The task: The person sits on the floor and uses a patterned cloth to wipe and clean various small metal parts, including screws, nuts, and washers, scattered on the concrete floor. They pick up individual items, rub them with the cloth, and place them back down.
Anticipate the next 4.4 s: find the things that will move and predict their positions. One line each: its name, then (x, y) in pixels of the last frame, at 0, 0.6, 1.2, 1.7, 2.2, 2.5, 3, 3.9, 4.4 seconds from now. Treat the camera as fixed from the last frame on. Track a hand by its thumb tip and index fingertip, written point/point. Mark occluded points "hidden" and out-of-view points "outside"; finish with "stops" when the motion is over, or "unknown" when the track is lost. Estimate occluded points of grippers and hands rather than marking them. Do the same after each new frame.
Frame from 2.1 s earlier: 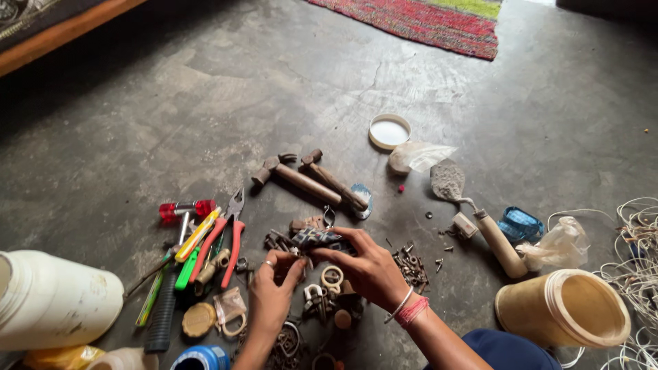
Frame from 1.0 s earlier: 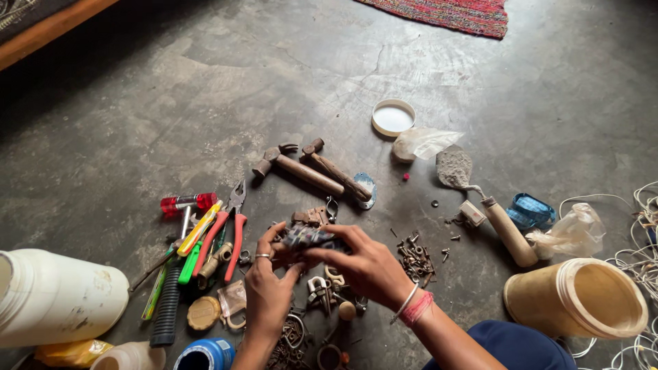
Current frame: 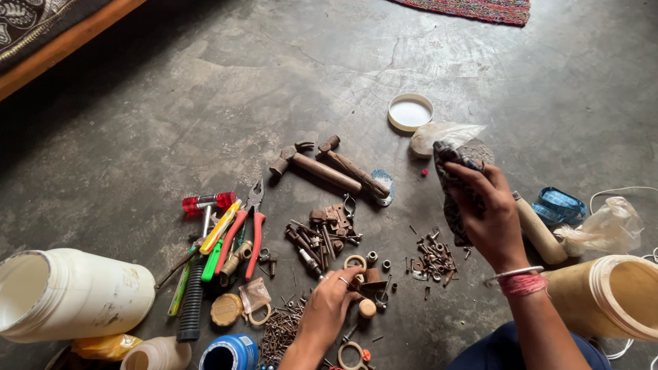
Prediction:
dark patterned cloth: (455, 190) (458, 184) (478, 177) (466, 176) (369, 212) (347, 226) (337, 235) (342, 253) (338, 249)
small dark screw: hidden hidden hidden hidden (306, 286) (300, 260) (321, 272) (327, 276) (315, 260)
left hand: (353, 294)/(358, 268) (394, 289)/(410, 271) (412, 311)/(412, 296) (426, 286)/(416, 276) (300, 290)/(292, 280) (298, 268)/(291, 251) (312, 279)/(315, 268) (316, 277)/(321, 269) (313, 270)/(315, 253)
right hand: (452, 192)/(450, 164) (456, 186)/(455, 158) (473, 180)/(475, 151) (461, 182)/(462, 154) (378, 238)/(364, 219) (360, 258)/(342, 236) (352, 261)/(331, 243) (345, 283)/(334, 260) (345, 279)/(334, 256)

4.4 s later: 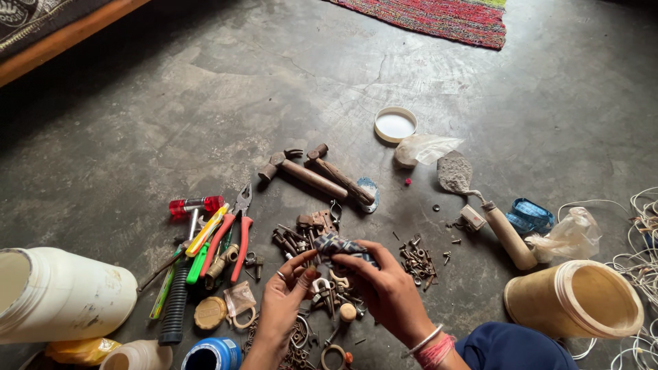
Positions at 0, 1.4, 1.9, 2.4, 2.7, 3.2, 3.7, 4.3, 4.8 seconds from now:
dark patterned cloth: (342, 249) (333, 254) (330, 259) (327, 257) (365, 229) (471, 231) (481, 223) (471, 224) (395, 229)
small dark screw: (316, 261) (304, 270) (303, 273) (301, 276) (306, 274) (360, 288) hidden hidden hidden
left hand: (314, 271)/(315, 254) (293, 271)/(294, 274) (296, 275)/(298, 276) (295, 276)/(294, 278) (295, 274)/(298, 274) (355, 293)/(351, 286) (398, 300)/(390, 291) (401, 270)/(397, 261) (306, 272)/(303, 259)
right hand: (348, 278)/(338, 255) (347, 282)/(334, 264) (345, 281)/(330, 265) (341, 283)/(325, 263) (367, 255)/(358, 235) (464, 225)/(463, 199) (478, 208)/(485, 183) (464, 211)/(468, 188) (387, 247)/(394, 212)

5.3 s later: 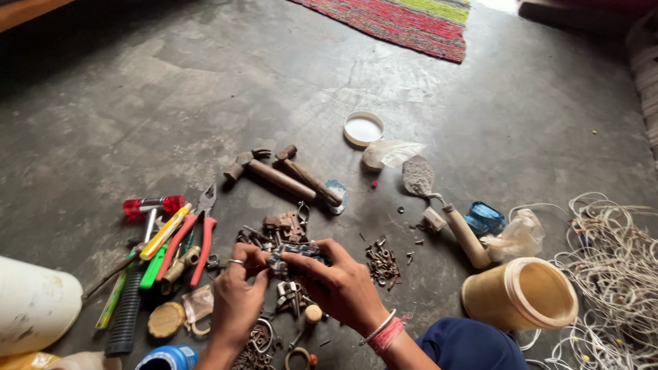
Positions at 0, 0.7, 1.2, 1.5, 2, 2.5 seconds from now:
dark patterned cloth: (296, 259) (351, 224) (285, 263) (286, 259) (316, 239) (305, 274)
small silver bolt: (269, 262) (275, 270) (262, 258) (263, 254) (265, 246) (288, 270)
left hand: (266, 269)/(259, 258) (268, 273)/(259, 267) (254, 269)/(259, 258) (257, 269)/(261, 266) (266, 257)/(275, 274) (286, 271)/(298, 280)
right hand: (299, 279)/(286, 253) (349, 233)/(346, 206) (291, 280)/(276, 263) (292, 281)/(285, 252) (307, 259)/(312, 221) (294, 286)/(302, 267)

